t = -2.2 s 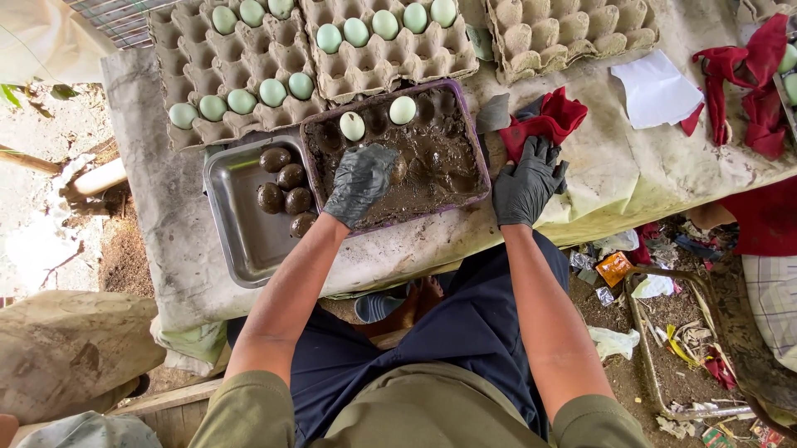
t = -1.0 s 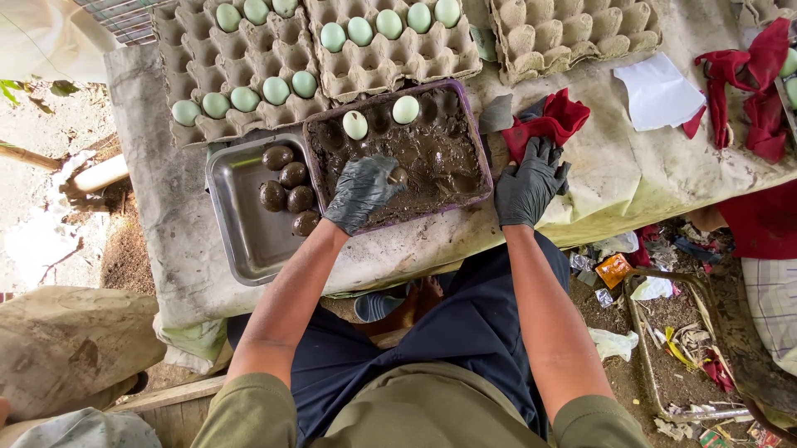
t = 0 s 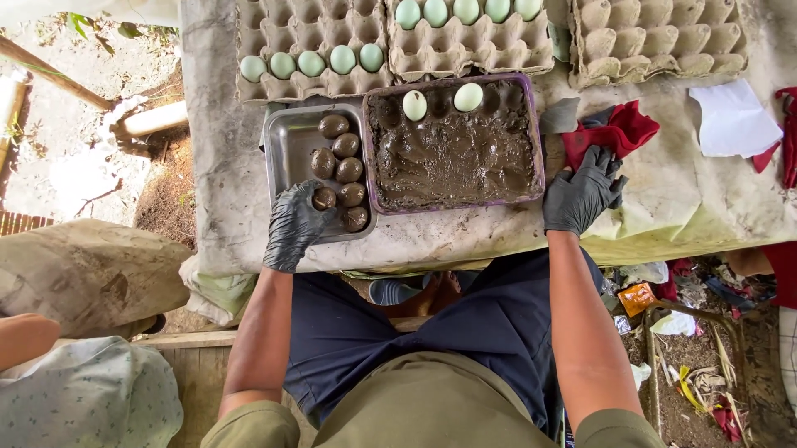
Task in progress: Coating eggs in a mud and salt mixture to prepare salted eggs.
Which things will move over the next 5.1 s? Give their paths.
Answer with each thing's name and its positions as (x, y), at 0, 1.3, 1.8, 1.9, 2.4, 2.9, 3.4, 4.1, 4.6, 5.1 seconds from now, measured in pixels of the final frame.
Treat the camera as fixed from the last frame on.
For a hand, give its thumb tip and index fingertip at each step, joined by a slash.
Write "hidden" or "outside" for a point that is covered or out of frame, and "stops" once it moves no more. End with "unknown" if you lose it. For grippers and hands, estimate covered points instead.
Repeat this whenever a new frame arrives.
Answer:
duck egg: (415, 106) (413, 111) (435, 128) (451, 157) (456, 177) (452, 182) (466, 173) (455, 179) (477, 175) (474, 155)
left hand: (331, 204)/(322, 185) (421, 114)/(407, 87) (425, 119)/(429, 110) (451, 148)/(451, 134) (458, 180)/(456, 166) (457, 185)/(461, 166) (465, 175)/(465, 166) (446, 179)/(451, 161) (466, 179)/(479, 164) (469, 158)/(470, 143)

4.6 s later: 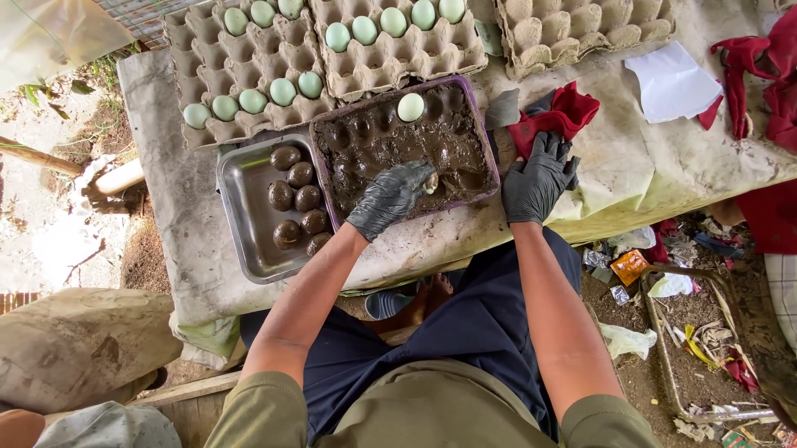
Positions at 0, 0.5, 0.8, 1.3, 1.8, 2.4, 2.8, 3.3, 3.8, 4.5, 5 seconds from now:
duck egg: (428, 182) (425, 162) (433, 170) (427, 184) (405, 183) (396, 191) (403, 189) (401, 180) (411, 191) (424, 181) (395, 183)
left hand: (421, 187)/(430, 170) (422, 166)/(421, 151) (440, 173)/(437, 154) (423, 199)/(423, 171) (404, 187)/(408, 167) (399, 191)/(398, 178) (407, 193)/(406, 178) (403, 181)/(397, 170) (416, 194)/(412, 183) (427, 186)/(423, 176) (397, 192)/(392, 167)

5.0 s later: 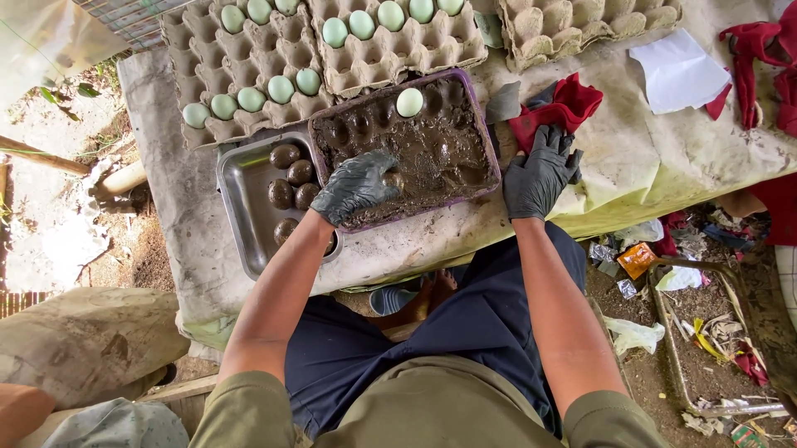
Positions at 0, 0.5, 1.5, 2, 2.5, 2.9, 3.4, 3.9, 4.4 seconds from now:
duck egg: (392, 180) (411, 182) (414, 185) (424, 163) (428, 179) (430, 168) (425, 178) (394, 186) (410, 184)
left hand: (394, 190)/(390, 164) (417, 183)/(415, 165) (412, 190)/(410, 179) (426, 162)/(422, 154) (436, 181)/(426, 167) (436, 168)/(431, 160) (429, 173)/(421, 165) (387, 188)/(386, 168) (408, 194)/(406, 172)

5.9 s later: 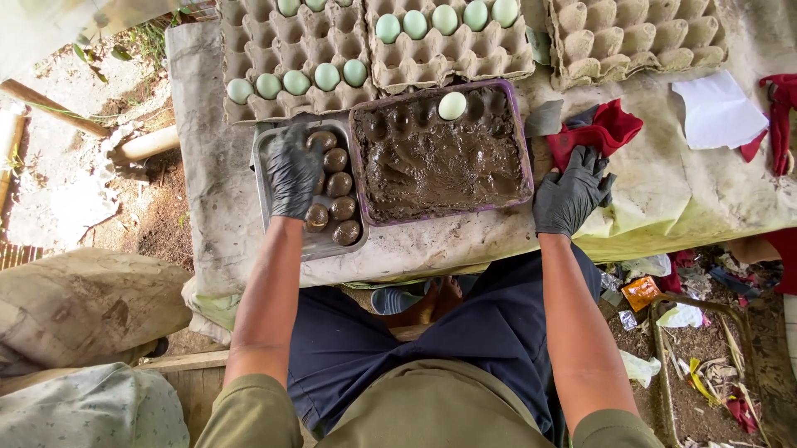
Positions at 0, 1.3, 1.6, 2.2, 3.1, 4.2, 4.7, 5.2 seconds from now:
duck egg: (452, 106) (463, 180) (452, 184) (435, 183) (471, 172) (454, 149) (449, 152) (426, 170)
left hand: (322, 137)/(311, 127) (471, 191)/(474, 169) (450, 183)/(451, 171) (430, 186)/(436, 169) (484, 186)/(484, 161) (458, 155)/(458, 141) (451, 166)/(458, 137) (430, 183)/(431, 159)

